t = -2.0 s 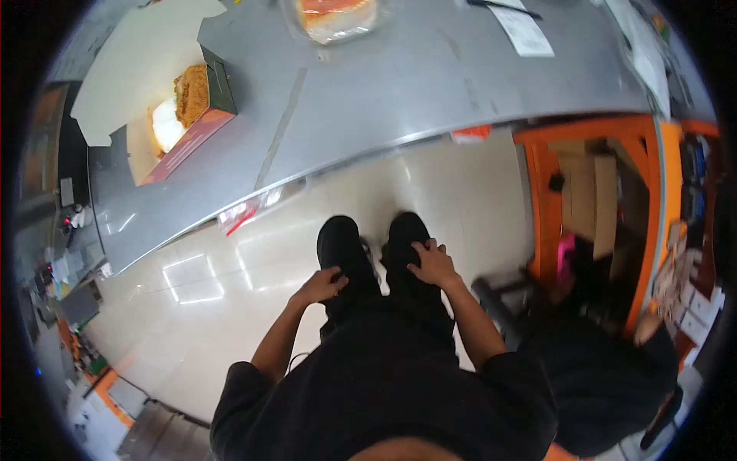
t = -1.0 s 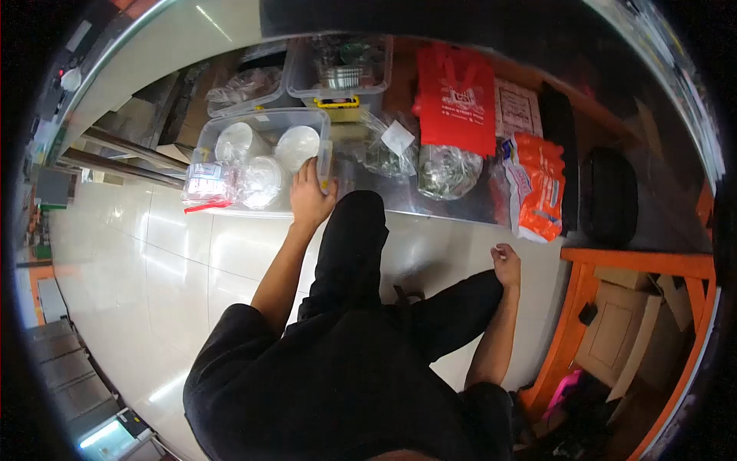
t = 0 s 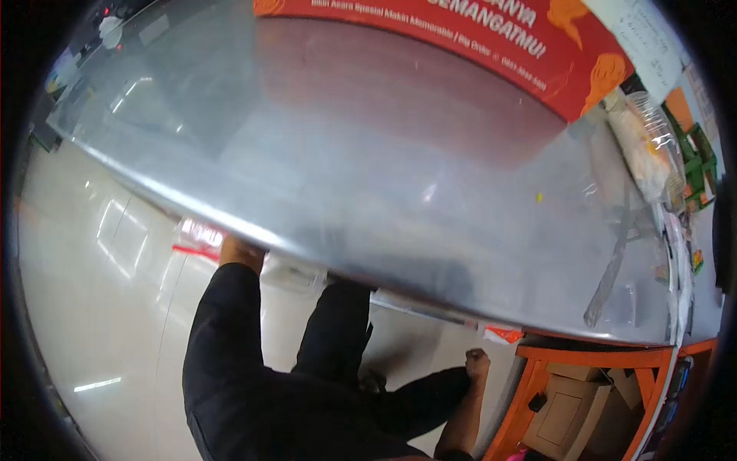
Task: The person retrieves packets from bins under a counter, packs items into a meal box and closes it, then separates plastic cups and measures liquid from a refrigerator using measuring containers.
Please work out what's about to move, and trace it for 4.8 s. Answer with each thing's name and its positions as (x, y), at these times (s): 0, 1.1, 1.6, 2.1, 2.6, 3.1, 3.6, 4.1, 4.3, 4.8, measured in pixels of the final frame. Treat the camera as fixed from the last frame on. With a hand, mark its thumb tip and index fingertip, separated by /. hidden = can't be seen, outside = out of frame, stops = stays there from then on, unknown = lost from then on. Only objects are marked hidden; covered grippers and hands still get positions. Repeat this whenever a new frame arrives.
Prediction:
large crumpled clear plastic bag: hidden hidden hidden (267, 130) (261, 111) (265, 110) (257, 133) (217, 134) (205, 148) (208, 243)
left hand: (285, 180)/(279, 168) (272, 138)/(261, 134) (272, 133)/(272, 131) (267, 134)/(267, 128) (253, 127)/(248, 119) (253, 125)/(249, 118) (248, 77)/(249, 69) (193, 103)/(194, 82) (183, 169)/(178, 148) (205, 269)/(200, 258)
right hand: (469, 349)/(471, 350) (471, 351)/(473, 354) (460, 362)/(462, 363) (458, 361)/(461, 362) (426, 339)/(426, 336) (387, 319)/(388, 315) (392, 326)/(394, 323) (329, 213)/(329, 210) (279, 148)/(286, 144) (289, 148)/(292, 154)

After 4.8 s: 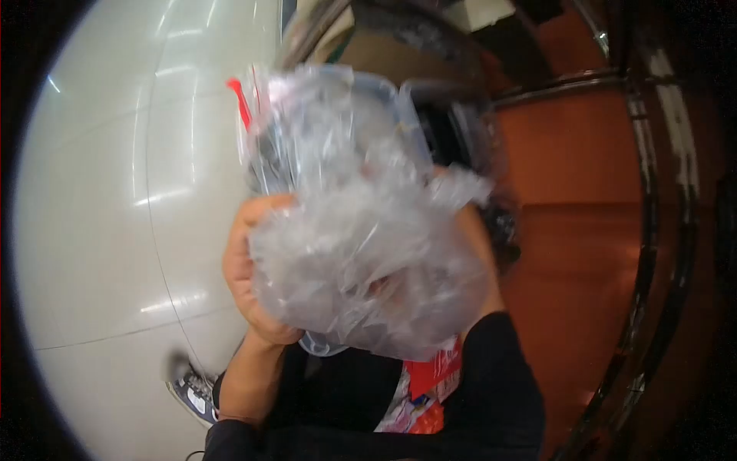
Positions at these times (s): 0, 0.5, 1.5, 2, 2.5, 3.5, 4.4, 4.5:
large crumpled clear plastic bag: (357, 225) (405, 149) (467, 132) (440, 151) (450, 171) stops
small clear bag of packets: hidden hidden hidden (528, 140) (424, 287) (401, 339) (397, 372) (388, 361)
left hand: (292, 255)/(294, 208) (332, 144)/(351, 122) (489, 149)/(478, 146) (459, 192)/(455, 163) (405, 326)/(401, 308) (391, 360)/(391, 298) (387, 381)/(378, 370) (387, 378)/(383, 369)
right hand: (429, 166)/(419, 170) (478, 149)/(466, 145) (510, 129)/(497, 118) (565, 151)/(558, 141) (470, 282)/(459, 249) (389, 365)/(397, 339) (411, 376)/(425, 359) (394, 378)/(403, 362)

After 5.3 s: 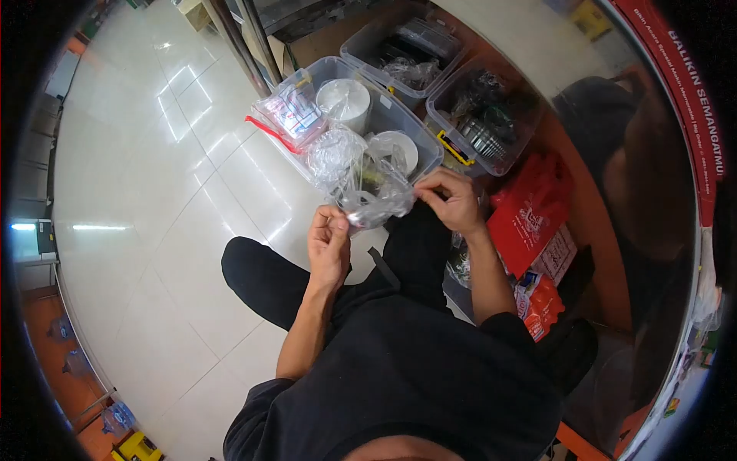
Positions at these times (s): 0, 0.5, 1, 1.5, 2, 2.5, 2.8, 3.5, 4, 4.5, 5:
small clear bag of packets: (374, 190) (366, 196) (363, 205) (360, 208) (376, 213) (399, 214) (421, 218) (380, 191) (377, 197) (372, 189) (376, 147)
left hand: (340, 216)/(341, 212) (314, 204)/(304, 187) (326, 224)/(319, 212) (312, 223)/(302, 194) (326, 235)/(339, 201) (347, 198)/(333, 165) (387, 188)/(391, 179) (328, 188)/(340, 134) (363, 188)/(364, 168) (369, 169)/(357, 165) (286, 218)/(273, 195)
right hand: (416, 195)/(417, 190) (428, 207)/(424, 201) (374, 191)/(374, 187) (373, 203)/(372, 186) (358, 190)/(361, 170) (505, 344)/(514, 331) unknown

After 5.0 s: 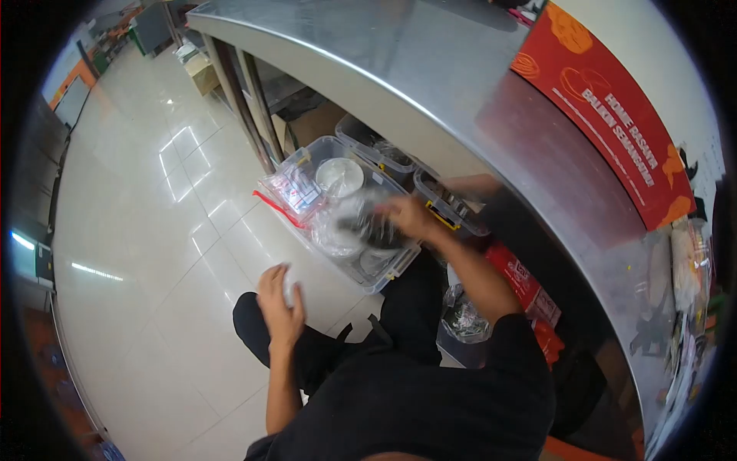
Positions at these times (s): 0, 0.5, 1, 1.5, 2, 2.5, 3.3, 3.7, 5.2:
small clear bag of packets: (371, 221) (379, 136) hidden hidden hidden hidden hidden hidden hidden
dark green packet: hidden hidden (662, 336) (662, 336) (651, 357) (658, 362) (670, 121) (647, 63) (578, 87)
red cardboard meal box: (610, 121) (610, 121) (610, 121) (610, 121) (610, 121) (610, 121) (608, 87) (593, 113) (642, 97)
left hand: (296, 284)/(284, 264) (282, 335)/(259, 325) (278, 377)/(273, 368) outside/(566, 460) (663, 416)/(682, 379) unknown
right hand: (380, 210)/(382, 207) (373, 131)/(382, 126) (364, 374)/(366, 363) unknown

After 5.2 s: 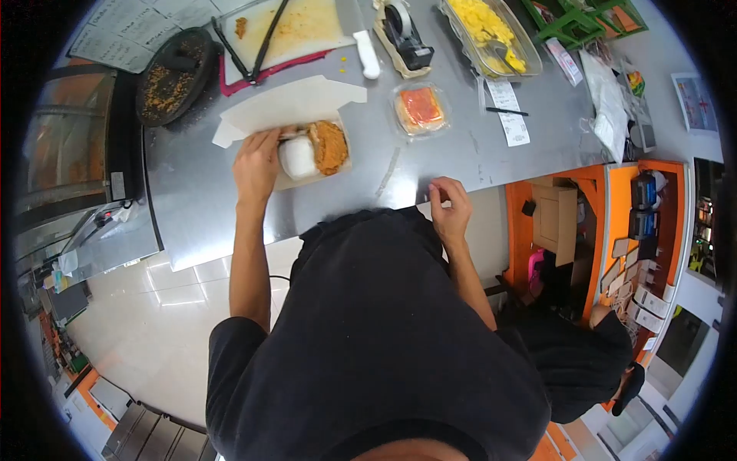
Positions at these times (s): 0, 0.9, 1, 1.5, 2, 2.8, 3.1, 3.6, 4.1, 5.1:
dark green packet: (293, 133) (276, 139) (276, 139) (276, 139) (276, 139) (276, 139) (286, 139) (277, 166) (282, 172) (282, 172)
red cardboard meal box: (309, 153) (309, 153) (309, 153) (305, 154) (291, 156) (298, 159) (306, 155) (303, 156) (304, 161) (296, 160)
left hand: (272, 142)/(276, 131) (218, 142)/(193, 130) (225, 145)/(206, 133) (242, 160)/(240, 158) (253, 160)/(248, 159) (246, 167)/(232, 157) (273, 145)/(269, 134) (273, 174)/(270, 175) (228, 155)/(216, 145) (266, 179)/(249, 155)
right hand: (429, 183)/(430, 178) (497, 211)/(502, 207) (508, 184)/(512, 180) (342, 106)/(339, 81) (345, 140)/(350, 119) (346, 145)/(346, 122) (347, 130)/(344, 116) (351, 130)/(346, 116) (353, 141)/(344, 120) (346, 152)/(345, 125)

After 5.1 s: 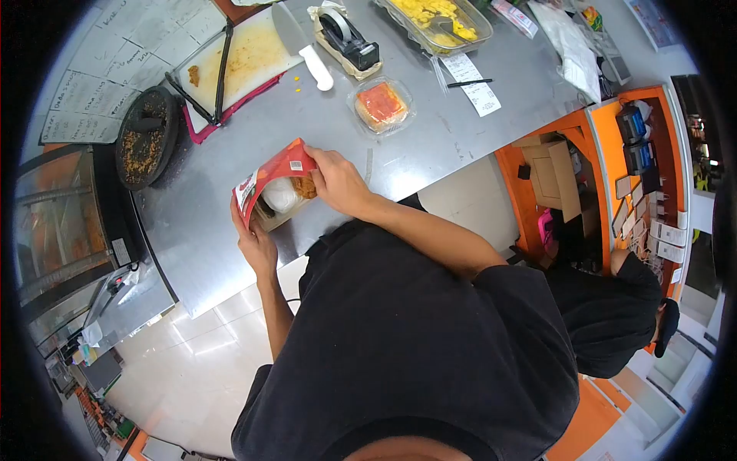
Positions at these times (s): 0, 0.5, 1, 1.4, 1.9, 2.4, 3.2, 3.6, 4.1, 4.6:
red cardboard meal box: (276, 187) (279, 191) (282, 187) (284, 183) (279, 183) (280, 183) (283, 172) (302, 150) (305, 143) (305, 145)
left hand: (251, 213)/(229, 195) (254, 219)/(241, 200) (263, 215)/(242, 204) (286, 221)/(259, 189) (277, 220)/(268, 188) (280, 221)/(278, 194) (291, 207)/(296, 186) (308, 185)/(314, 163) (310, 179)/(316, 156) (311, 179)/(315, 157)
right hand: (317, 168)/(309, 143) (310, 187)/(312, 172) (310, 170)/(316, 159) (311, 201)/(288, 161) (307, 196)/(277, 186) (311, 202)/(282, 194) (325, 180)/(313, 165) (365, 27)/(371, 21) (365, 34)/(364, 38) (381, 58)/(381, 56)

